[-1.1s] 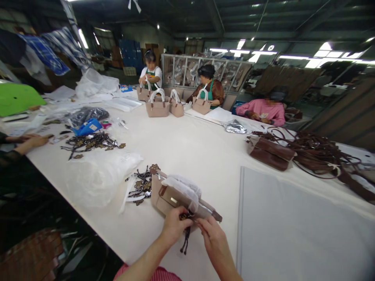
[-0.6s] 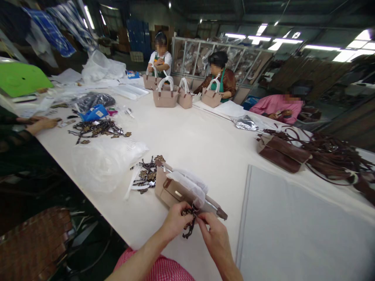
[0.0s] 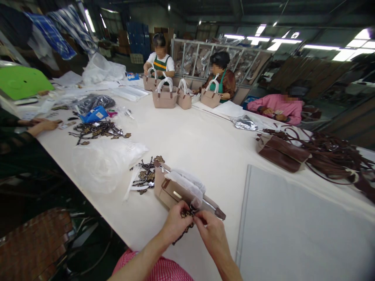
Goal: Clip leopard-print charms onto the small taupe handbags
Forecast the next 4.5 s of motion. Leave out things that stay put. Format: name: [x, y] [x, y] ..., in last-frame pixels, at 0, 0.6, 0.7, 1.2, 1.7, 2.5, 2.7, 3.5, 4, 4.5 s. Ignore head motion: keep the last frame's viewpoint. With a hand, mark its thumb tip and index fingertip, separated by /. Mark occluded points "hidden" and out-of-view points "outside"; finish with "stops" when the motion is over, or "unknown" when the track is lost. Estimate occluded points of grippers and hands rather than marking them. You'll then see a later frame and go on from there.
left hand: [191, 219]/[189, 214] [190, 219]/[188, 214] [190, 219]/[188, 215] [191, 217]/[189, 217] [192, 204]/[187, 208] unknown
right hand: [196, 217]/[194, 221] [196, 215]/[193, 220] [195, 215]/[192, 220] [195, 213]/[198, 198] [194, 215]/[194, 210] [199, 198]/[194, 196] [200, 202]/[195, 198] [196, 202]/[195, 204] [196, 205]/[197, 200] [194, 203]/[192, 201]

